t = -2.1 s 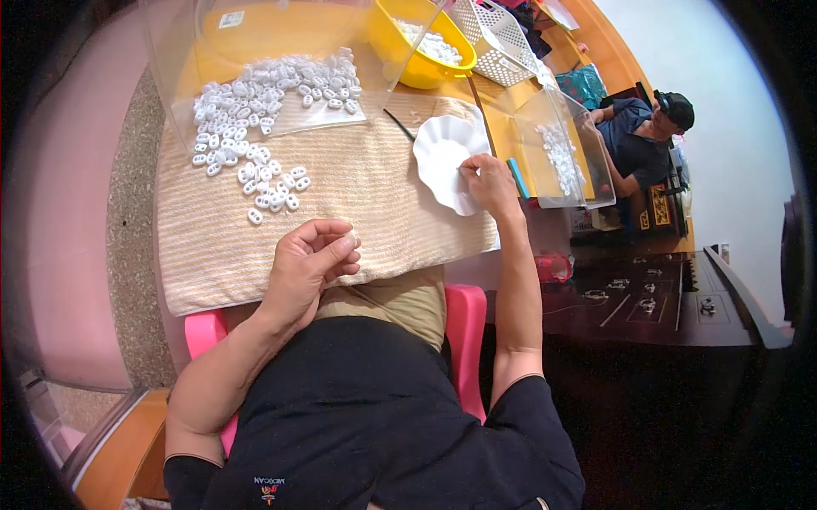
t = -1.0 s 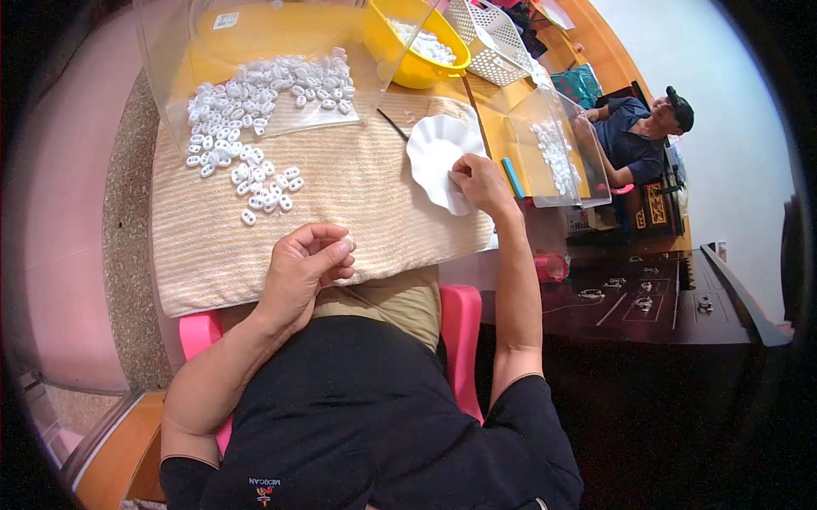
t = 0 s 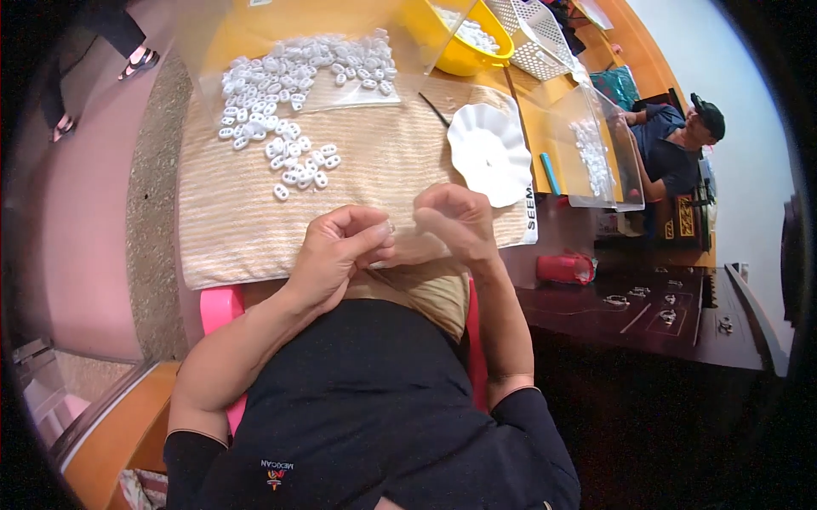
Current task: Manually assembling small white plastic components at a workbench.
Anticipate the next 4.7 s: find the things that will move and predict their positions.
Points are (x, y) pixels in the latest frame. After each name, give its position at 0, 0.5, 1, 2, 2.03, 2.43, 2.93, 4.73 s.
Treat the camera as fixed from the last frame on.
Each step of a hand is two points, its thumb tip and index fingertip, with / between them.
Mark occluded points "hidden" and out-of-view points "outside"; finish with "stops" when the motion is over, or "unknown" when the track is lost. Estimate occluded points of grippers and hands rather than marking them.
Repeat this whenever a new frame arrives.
small white plastic plunger: (391, 228) hidden hidden (382, 220) (382, 220) (381, 222) hidden (377, 216)
right hand: (421, 214)/(421, 212) (397, 230)/(397, 231) (397, 222)/(391, 220) (394, 219)/(390, 221) (394, 220)/(390, 221) (392, 222)/(388, 224) (388, 223)/(387, 231) (370, 174)/(362, 167)

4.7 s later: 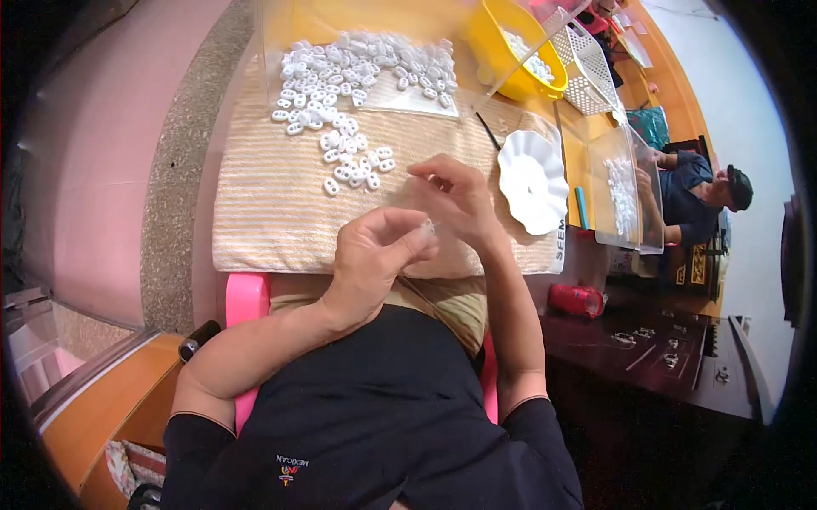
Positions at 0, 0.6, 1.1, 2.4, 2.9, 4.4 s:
white oval cord-lock housing: (386, 164) hidden hidden (441, 205) (442, 214) (430, 224)
right hand: (421, 183)/(415, 175) (402, 185)/(407, 177) (416, 198)/(410, 187) (440, 213)/(436, 192) (439, 224)/(435, 201) (432, 235)/(426, 211)

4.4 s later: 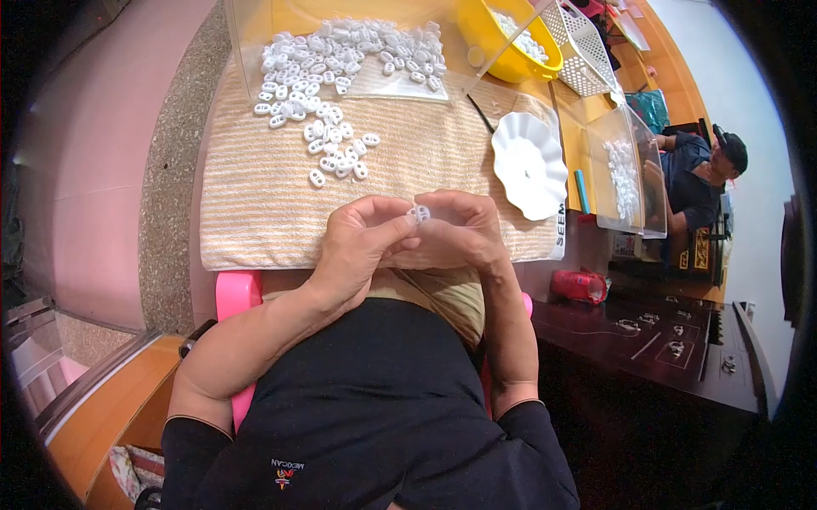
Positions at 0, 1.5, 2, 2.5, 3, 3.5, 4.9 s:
white oval cord-lock housing: (421, 213) (431, 218) (436, 225) (439, 237) (437, 242) (437, 233) (436, 230)
small white plastic plunger: (412, 214) (423, 218) (428, 223) (431, 234) hidden hidden hidden
left hand: (411, 218)/(412, 212) (421, 223)/(421, 214) (427, 230)/(421, 230) (432, 241)/(424, 243) (430, 249)/(424, 246) (428, 235)/(425, 235) (417, 219)/(424, 224)
right hand: (424, 224)/(418, 199) (433, 227)/(424, 204) (435, 238)/(430, 221) (434, 254)/(428, 226) (432, 257)/(427, 231) (433, 250)/(427, 222) (431, 249)/(436, 216)

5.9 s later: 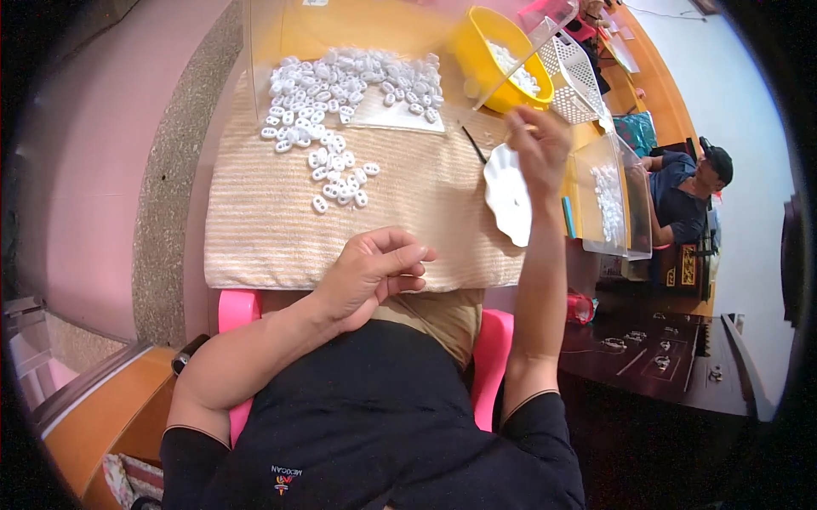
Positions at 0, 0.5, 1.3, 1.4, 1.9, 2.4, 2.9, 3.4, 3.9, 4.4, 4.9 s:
white oval cord-lock housing: (371, 168) (369, 172) (387, 181) stops
left hand: (416, 247)/(417, 248) (416, 250)/(419, 253) (416, 251)/(419, 252) (417, 252)/(421, 253) (420, 252)/(421, 253) (421, 253)/(423, 253) (420, 252)/(420, 252) (419, 250)/(420, 252) (399, 230)/(400, 229) (407, 238)/(406, 233) (415, 255)/(417, 241)
right hand: (511, 118)/(513, 110) (378, 183)/(376, 166) (406, 142)/(408, 131) (407, 126)/(410, 112) (367, 112)/(370, 103) (353, 108)/(359, 104) (363, 112)/(371, 109) (368, 119)/(372, 115) (391, 165)/(387, 159) (418, 235)/(414, 233) (497, 200)/(499, 194)

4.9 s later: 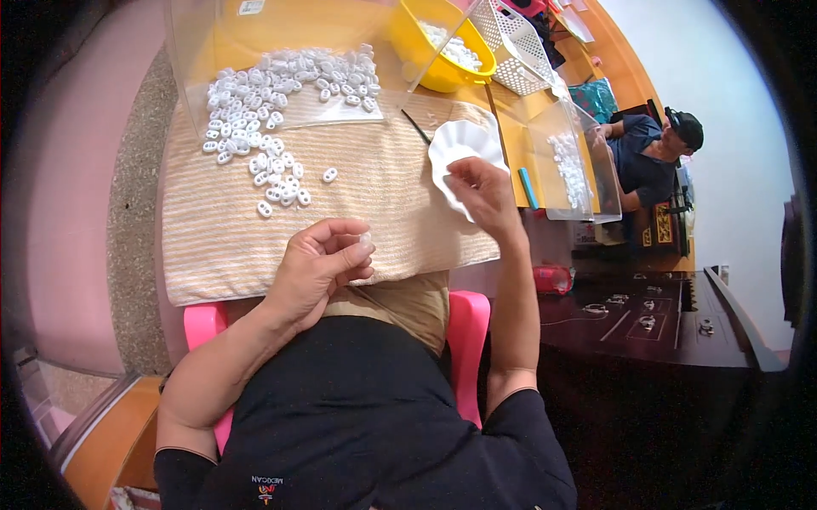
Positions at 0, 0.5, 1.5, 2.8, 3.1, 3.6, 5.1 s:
right hand: (447, 180)/(450, 173) (480, 179)/(478, 169) (476, 183)/(474, 178) (381, 241)/(376, 241) (382, 243)/(377, 244) (379, 243)/(377, 244) (375, 243)/(376, 256)

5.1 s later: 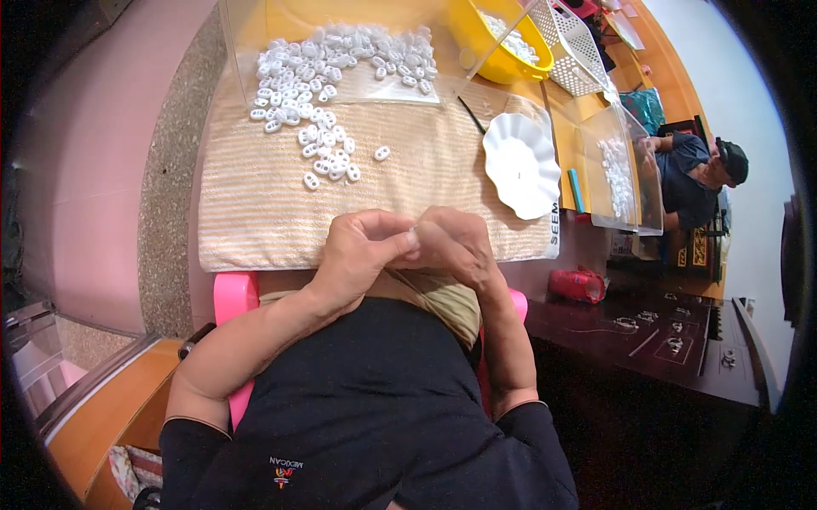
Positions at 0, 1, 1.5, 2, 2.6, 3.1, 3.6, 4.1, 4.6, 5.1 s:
white oval cord-lock housing: (382, 153) (380, 152) (400, 171) (421, 193) (415, 202) (416, 201) (419, 203) (420, 205) (416, 209) (413, 212)
small white plastic plunger: (414, 233) (401, 205) (397, 203) (399, 204) (402, 208) stops
left hand: (412, 237)/(414, 227) (394, 212)/(397, 199) (394, 210)/(395, 198) (392, 210)/(396, 199) (398, 213)/(402, 203) (400, 215)/(402, 205) (401, 214)/(402, 206) stops
right hand: (423, 226)/(422, 240) (384, 157)/(389, 153) (399, 172)/(395, 154) (426, 198)/(419, 181) (419, 210)/(413, 196) (420, 210)/(415, 191) (418, 216)/(413, 192) (420, 217)/(413, 195) (420, 220)/(411, 198) (416, 224)/(408, 201)

